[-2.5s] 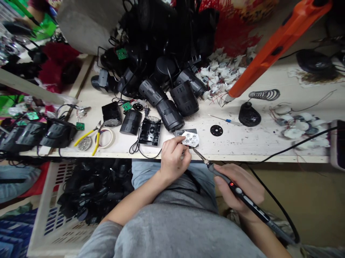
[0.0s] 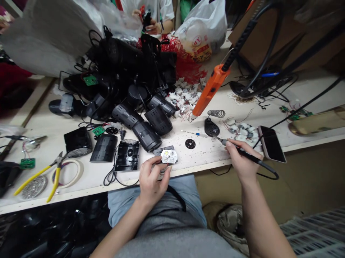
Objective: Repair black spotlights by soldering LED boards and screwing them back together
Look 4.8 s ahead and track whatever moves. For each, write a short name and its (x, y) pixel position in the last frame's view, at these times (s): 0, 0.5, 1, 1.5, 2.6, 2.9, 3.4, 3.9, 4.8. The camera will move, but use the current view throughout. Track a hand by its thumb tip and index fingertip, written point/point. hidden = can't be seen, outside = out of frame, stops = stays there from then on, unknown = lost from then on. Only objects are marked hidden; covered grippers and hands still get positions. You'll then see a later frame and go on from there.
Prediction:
black and grey soldering iron: (244, 153) (250, 147) (248, 145) (247, 145) (246, 148) (248, 147) (246, 152) (240, 155) (246, 150)
right hand: (228, 142)/(227, 141) (231, 135)/(230, 138) (230, 133)/(230, 135) (229, 133)/(228, 135) (229, 135)/(230, 137) (234, 135)/(231, 139) (229, 140)/(228, 138) (224, 144)/(222, 141) (232, 139)/(230, 141)

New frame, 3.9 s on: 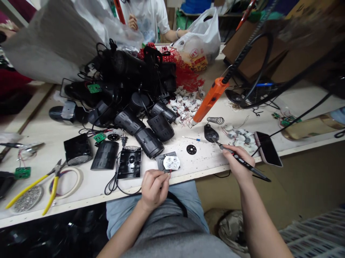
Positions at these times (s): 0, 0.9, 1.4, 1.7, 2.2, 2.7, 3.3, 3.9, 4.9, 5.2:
black and grey soldering iron: (241, 161) (245, 155) (245, 151) (249, 150) (244, 153) (245, 153) (244, 156) (264, 154) (236, 131) (236, 131)
left hand: (166, 175)/(169, 175) (166, 174)/(168, 175) (166, 175)/(168, 174) (165, 175)/(168, 175) (166, 175)/(168, 175) (166, 175)/(169, 175) (165, 175)/(168, 175) (166, 175)/(167, 175) (166, 179)/(165, 175) (175, 186)/(178, 184)
right hand: (224, 149)/(222, 146) (232, 145)/(230, 146) (249, 144)/(243, 147) (252, 144)/(250, 149) (237, 141)/(234, 145) (235, 140)/(232, 144) (230, 144)/(229, 145) (254, 141)/(251, 142) (202, 152)/(202, 152) (199, 148)/(197, 148)

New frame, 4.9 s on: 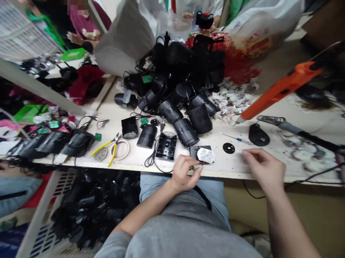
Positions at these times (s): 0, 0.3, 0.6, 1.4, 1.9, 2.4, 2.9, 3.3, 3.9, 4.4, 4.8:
black perforated disc: (229, 148) (229, 148) (229, 148) (231, 149) (230, 148) (232, 148) (231, 148) (230, 149) (231, 146) (222, 149) (203, 146)
left hand: (201, 167)/(201, 163) (211, 175)/(215, 174) (241, 191)/(241, 190) (226, 144)/(230, 138) (225, 145)/(228, 139) (228, 149)/(232, 140) (224, 149)/(232, 141) (222, 150)/(232, 139) (227, 153)/(237, 141) (223, 156)/(231, 142) (206, 152)/(205, 138)
right hand: (245, 152)/(244, 153) (241, 148)/(237, 148) (234, 146)/(231, 147) (241, 147)/(236, 146) (237, 144)/(236, 143) (235, 142)/(237, 142) (234, 145)/(237, 141) (234, 146)/(237, 141) (235, 142)/(239, 138) (231, 144)/(230, 139) (229, 148)/(231, 149)

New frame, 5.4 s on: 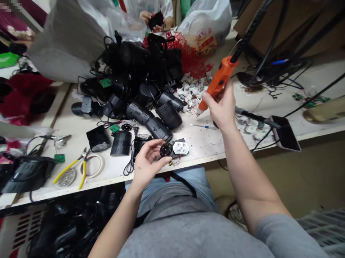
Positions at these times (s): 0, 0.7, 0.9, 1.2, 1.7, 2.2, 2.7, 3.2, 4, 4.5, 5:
black perforated disc: (166, 150) (167, 155) (168, 153) (172, 153) (174, 159) (175, 159) (175, 158) (173, 159) (173, 158) (173, 159) (175, 148)
orange electric screwdriver: (218, 82) (223, 125) (220, 127) (256, 135) (240, 145) (240, 142) (247, 144) (236, 153) (232, 151) (223, 162) (229, 122)
left hand: (171, 157)/(161, 141) (163, 159)/(168, 148) (164, 157)/(168, 147) (170, 156)/(172, 148) (175, 164)/(175, 154) (175, 161)/(176, 155) (176, 159)/(173, 153) (176, 157)/(170, 152) (172, 154)/(169, 152) (173, 154)/(169, 153) (182, 154)/(175, 142)
right hand: (201, 95)/(216, 76) (198, 125)/(204, 121) (195, 126)/(202, 122) (215, 133)/(221, 126) (210, 141)/(217, 134) (205, 141)/(212, 132) (206, 142)/(213, 133) (205, 151)/(213, 138) (206, 151)/(212, 136) (201, 159)/(206, 144) (242, 137)/(224, 110)

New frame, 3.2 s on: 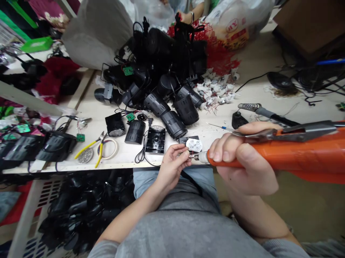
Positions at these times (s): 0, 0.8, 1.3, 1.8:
black perforated disc: (187, 154) (187, 153) (187, 154) (190, 143)
orange electric screwdriver: (286, 152) (282, 149) (272, 159) (270, 119)
left hand: (192, 152)/(184, 147) (189, 149)/(183, 147) (189, 149)/(183, 148) (196, 151)/(191, 137)
right hand: (239, 147)/(249, 134) (242, 146)/(250, 131) (235, 153)/(244, 139) (285, 137)/(260, 107)

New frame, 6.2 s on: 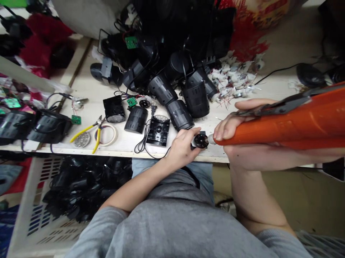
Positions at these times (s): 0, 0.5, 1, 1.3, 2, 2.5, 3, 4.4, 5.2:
white LED board assembly with motor and wires: (199, 140) (199, 140) (200, 140) (201, 139) (201, 140) (197, 139) (193, 137) (162, 131) (161, 132)
orange electric screwdriver: (283, 125) (291, 123) (295, 119) (297, 116) (300, 85) (291, 62) stops
open black spotlight housing half: (158, 131) (158, 131) (158, 131) (158, 131) (158, 131) (158, 131) (158, 131) (149, 140) (149, 140)
left hand: (200, 145)/(201, 130) (201, 146)/(202, 134) (202, 147)/(202, 134) (203, 146)/(202, 134) (204, 148)/(202, 130) (184, 157)/(186, 151) (180, 158)/(181, 151) (159, 147)/(145, 133) (161, 151)/(146, 132)
right hand: (306, 143)/(244, 106) outside/(247, 110) unknown

